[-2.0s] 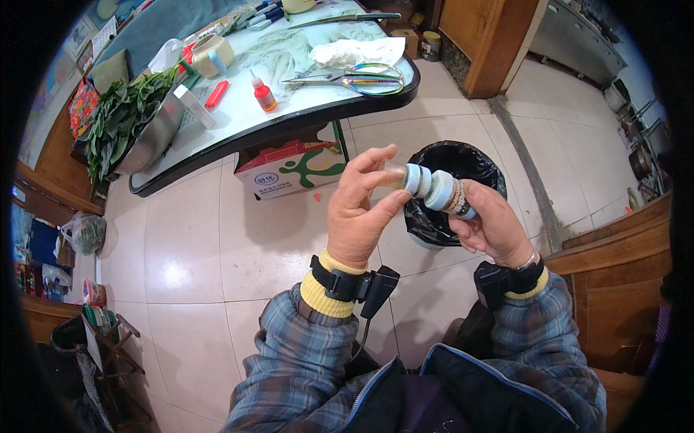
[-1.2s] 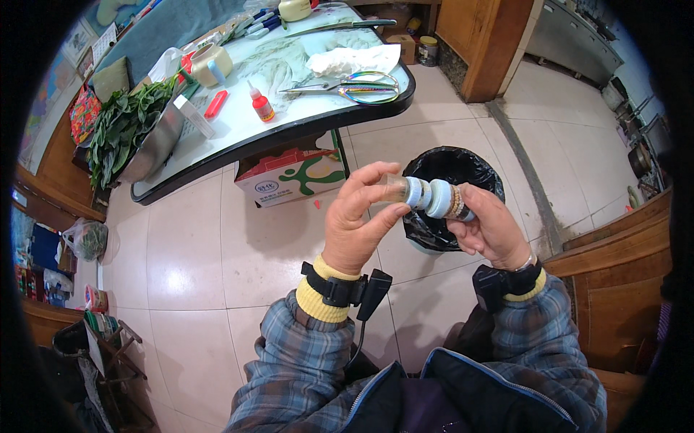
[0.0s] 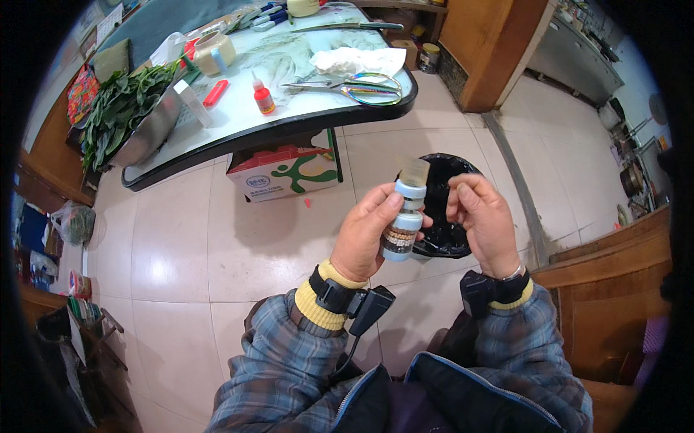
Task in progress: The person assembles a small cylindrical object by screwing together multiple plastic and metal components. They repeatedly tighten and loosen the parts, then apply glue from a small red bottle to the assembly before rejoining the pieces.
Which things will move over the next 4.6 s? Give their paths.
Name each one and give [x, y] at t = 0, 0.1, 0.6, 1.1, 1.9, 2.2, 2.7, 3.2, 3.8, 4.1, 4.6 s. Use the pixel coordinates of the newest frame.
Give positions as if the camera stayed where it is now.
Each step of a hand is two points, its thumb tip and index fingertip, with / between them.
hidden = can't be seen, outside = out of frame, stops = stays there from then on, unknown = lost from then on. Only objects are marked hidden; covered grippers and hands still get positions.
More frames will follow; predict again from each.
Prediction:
light blue cylindrical faucet filter: [408, 213] [413, 221] [425, 230] [430, 222] [434, 239] [435, 244] [434, 230] [438, 229] [433, 222] [428, 220] [430, 218]
left hand: [392, 188]/[412, 186] [399, 193]/[420, 196] [415, 205]/[425, 211] [450, 256]/[428, 215] [417, 241]/[445, 249] [421, 243]/[447, 253] [443, 235]/[447, 225] [432, 237]/[448, 229] [421, 204]/[443, 222] [389, 186]/[441, 216] [396, 190]/[444, 219]
right hand: [463, 186]/[449, 182] [469, 186]/[457, 174] [439, 217]/[435, 179] [445, 216]/[433, 183] [459, 238]/[419, 186] [461, 252]/[420, 190] [441, 237]/[435, 199] [444, 229]/[437, 189] [458, 189]/[421, 190] [465, 188]/[426, 191] [456, 184]/[412, 187]

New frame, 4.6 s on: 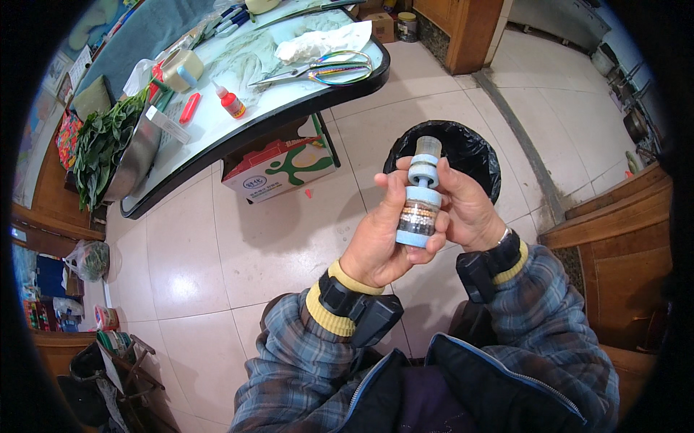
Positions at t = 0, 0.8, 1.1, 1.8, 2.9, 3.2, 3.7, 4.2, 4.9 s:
light blue cylindrical faucet filter: [422, 193] [427, 203] [426, 205] [422, 204] [400, 198] [406, 199] [414, 201] [418, 202] [454, 228]
left hand: [378, 169]/[437, 192] [392, 180]/[443, 206] [431, 226]/[445, 213] [411, 204]/[439, 191] [408, 222]/[408, 168] [414, 222]/[416, 170] [423, 228]/[424, 177] [424, 229]/[430, 181] [460, 253]/[465, 208]
right hand: [444, 152]/[399, 162] [441, 201]/[415, 158] [437, 204]/[416, 155] [430, 209]/[410, 159] [430, 234]/[419, 169] [442, 213]/[430, 170] [459, 177]/[448, 178] [469, 164]/[455, 179] [465, 169]/[460, 184]

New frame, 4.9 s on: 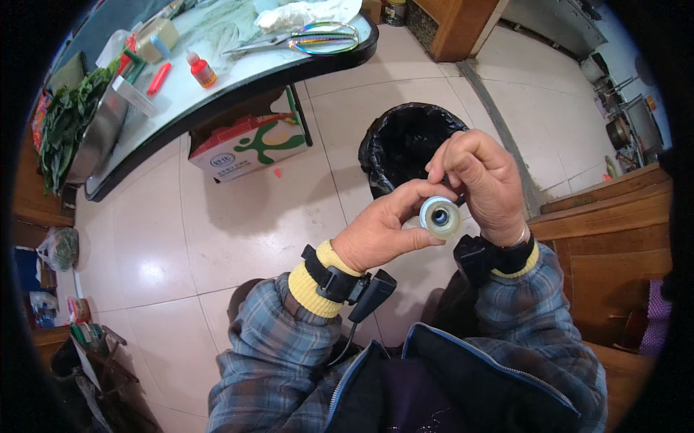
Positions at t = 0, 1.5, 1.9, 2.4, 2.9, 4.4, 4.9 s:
light blue cylindrical faucet filter: [438, 215] [422, 222] [431, 233] [428, 248] [425, 243] [422, 234] [425, 224]
left hand: [444, 242]/[451, 194] [445, 257]/[448, 196] [453, 268]/[458, 222] [440, 279]/[454, 229] [437, 267]/[448, 222] [418, 245]/[409, 209] [427, 233]/[415, 195]
right hand: [457, 152]/[449, 168] [435, 254]/[416, 199] [445, 264]/[421, 216] [453, 285]/[418, 231] [450, 290]/[411, 230] [446, 280]/[409, 225] [447, 271]/[411, 211]

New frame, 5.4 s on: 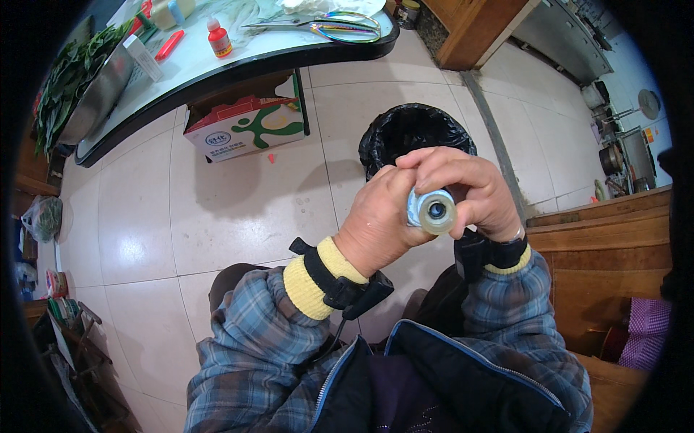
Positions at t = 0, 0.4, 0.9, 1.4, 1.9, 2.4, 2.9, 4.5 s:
light blue cylindrical faucet filter: [430, 209] [431, 209] [426, 232] [426, 220] [427, 220] [435, 210] [444, 210] [440, 172]
left hand: [438, 227]/[425, 179] [433, 225]/[423, 180] [425, 261]/[448, 212] [426, 235]/[433, 187] [425, 236]/[434, 182] [437, 228]/[440, 177] [443, 230]/[443, 184] [438, 225]/[438, 145]
right hand: [456, 253]/[422, 194] [455, 254]/[422, 193] [446, 276]/[409, 224] [440, 263]/[413, 212] [439, 263]/[413, 211] [433, 259]/[421, 202] [459, 262]/[426, 196] [453, 131]/[416, 151]

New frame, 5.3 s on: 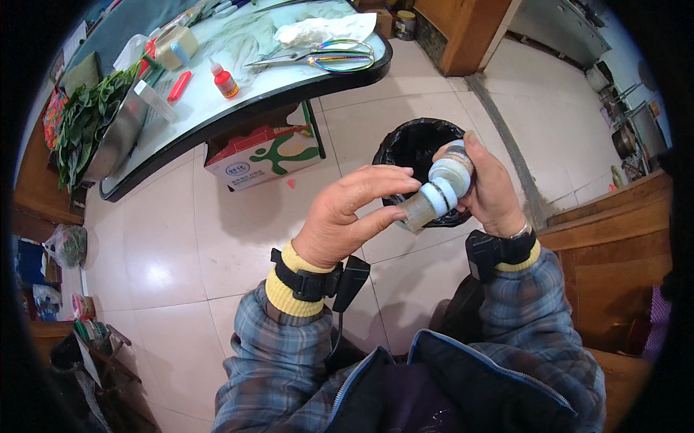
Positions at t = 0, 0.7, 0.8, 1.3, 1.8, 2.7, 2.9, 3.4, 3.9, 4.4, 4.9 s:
light blue cylindrical faucet filter: [444, 184] [439, 188] [438, 187] [450, 166] [448, 173] [432, 170] [432, 176] [437, 172] [435, 170] [427, 169] [430, 172]
left hand: [402, 218]/[415, 184] [403, 207]/[407, 185] [400, 204]/[410, 185] [395, 188]/[397, 174] [415, 208]/[417, 170] [401, 198]/[402, 165] [401, 200]/[404, 172] [403, 200]/[404, 172] [401, 200]/[408, 171] [394, 194]/[400, 166] [398, 201]/[402, 163]
right hand: [473, 132]/[443, 163] [470, 135]/[447, 171] [468, 136]/[446, 172] [493, 128]/[455, 136] [505, 152]/[468, 133] [483, 152]/[446, 154] [472, 158]/[443, 166] [475, 159]/[453, 152] [471, 160]/[450, 151] [463, 148]/[431, 155] [462, 176]/[439, 169]

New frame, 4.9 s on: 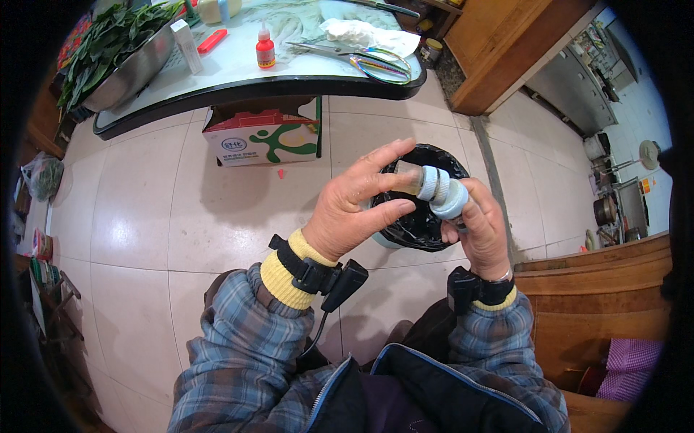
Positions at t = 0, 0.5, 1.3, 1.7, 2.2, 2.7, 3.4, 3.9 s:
light blue cylindrical faucet filter: [440, 193] [443, 194] [440, 193] [437, 197] [434, 181] [438, 191] [406, 193] [419, 211]
left hand: [405, 212]/[419, 178] [406, 205]/[418, 176] [406, 206]/[419, 179] [406, 212]/[420, 184] [395, 190]/[407, 165] [398, 205]/[414, 178] [415, 201]/[409, 152] [437, 230]/[440, 173]
right hand: [469, 202]/[444, 192] [474, 191]/[441, 194] [470, 186]/[443, 201] [468, 189]/[433, 199] [456, 193]/[442, 180] [457, 206]/[448, 197] [434, 210]/[400, 199] [424, 236]/[396, 202]

